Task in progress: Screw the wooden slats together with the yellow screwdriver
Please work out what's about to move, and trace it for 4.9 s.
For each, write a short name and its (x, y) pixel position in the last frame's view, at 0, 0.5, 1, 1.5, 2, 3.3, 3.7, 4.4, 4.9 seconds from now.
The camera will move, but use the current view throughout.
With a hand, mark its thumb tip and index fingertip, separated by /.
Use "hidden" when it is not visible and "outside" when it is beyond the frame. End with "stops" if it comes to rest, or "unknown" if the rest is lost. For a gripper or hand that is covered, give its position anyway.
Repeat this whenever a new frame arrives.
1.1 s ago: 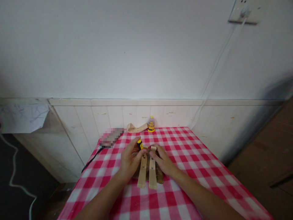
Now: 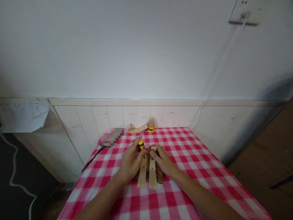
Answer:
yellow and black screwdriver: (141, 145) (141, 145) (140, 145) (139, 147) (142, 149) (149, 152) (151, 154) (151, 154) (134, 143)
left hand: (143, 149)/(140, 137) (143, 149)/(140, 136) (142, 149)/(140, 135) (142, 150)/(138, 139) (146, 154)/(141, 142) (153, 159)/(151, 146) (154, 161)/(154, 149) (152, 160)/(155, 145) (137, 143)/(134, 138)

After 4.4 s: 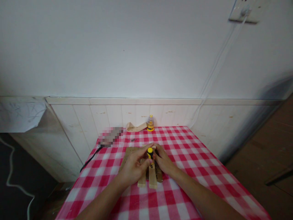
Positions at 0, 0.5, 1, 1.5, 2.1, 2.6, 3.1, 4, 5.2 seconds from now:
yellow and black screwdriver: (150, 153) (133, 143) (126, 141) (126, 140) (136, 150) (125, 146) stops
cardboard pad with two curved wooden slats: (148, 170) (147, 165) (146, 164) (148, 149) (154, 145) (154, 145) (150, 145) (149, 146) (146, 146)
left hand: (151, 159)/(154, 144) (136, 142)/(133, 137) (129, 141)/(128, 138) (126, 140)/(129, 142) (132, 151)/(138, 149) (141, 151)/(140, 137) unknown
right hand: (149, 149)/(147, 151) (149, 150)/(149, 148) (151, 148)/(150, 148) (161, 138)/(159, 142) (168, 136)/(165, 139) (167, 136)/(164, 140) (162, 141)/(159, 141) (164, 143)/(160, 140) (157, 144)/(156, 139)

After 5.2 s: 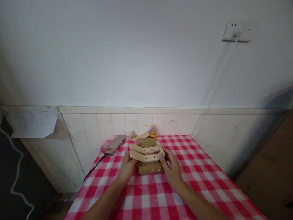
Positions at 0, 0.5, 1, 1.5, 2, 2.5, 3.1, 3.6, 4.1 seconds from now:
cardboard pad with two curved wooden slats: (149, 156) (148, 155) (149, 158) (150, 161) (151, 159) (153, 161) (154, 162) (156, 161) (158, 173)
right hand: (160, 154)/(159, 148) (161, 154)/(159, 148) (166, 152)/(162, 149) (161, 155)/(158, 147) (167, 148)/(162, 145) (160, 156)/(158, 154) (159, 156)/(158, 153) (164, 154)/(162, 147) (163, 157)/(159, 155)

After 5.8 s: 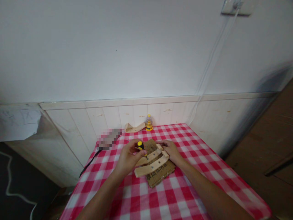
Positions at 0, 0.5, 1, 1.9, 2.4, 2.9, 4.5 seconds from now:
yellow and black screwdriver: (141, 147) (143, 148) (144, 148) (127, 147) stops
cardboard pad with two curved wooden slats: (155, 163) (155, 164) (155, 164) (154, 162) (154, 163) (153, 157) (152, 157)
left hand: (148, 150)/(143, 145) (148, 150)/(146, 143) (150, 152)/(145, 145) (131, 151)/(134, 143) (143, 171)/(145, 161) (143, 156)/(144, 149) (143, 157)/(142, 148)

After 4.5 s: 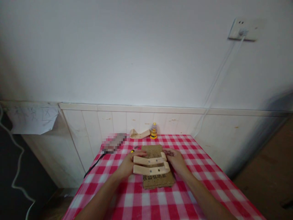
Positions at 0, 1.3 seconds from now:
left hand: (147, 165)/(146, 155) (143, 155)/(146, 152)
right hand: (164, 156)/(161, 150) (166, 151)/(165, 147)

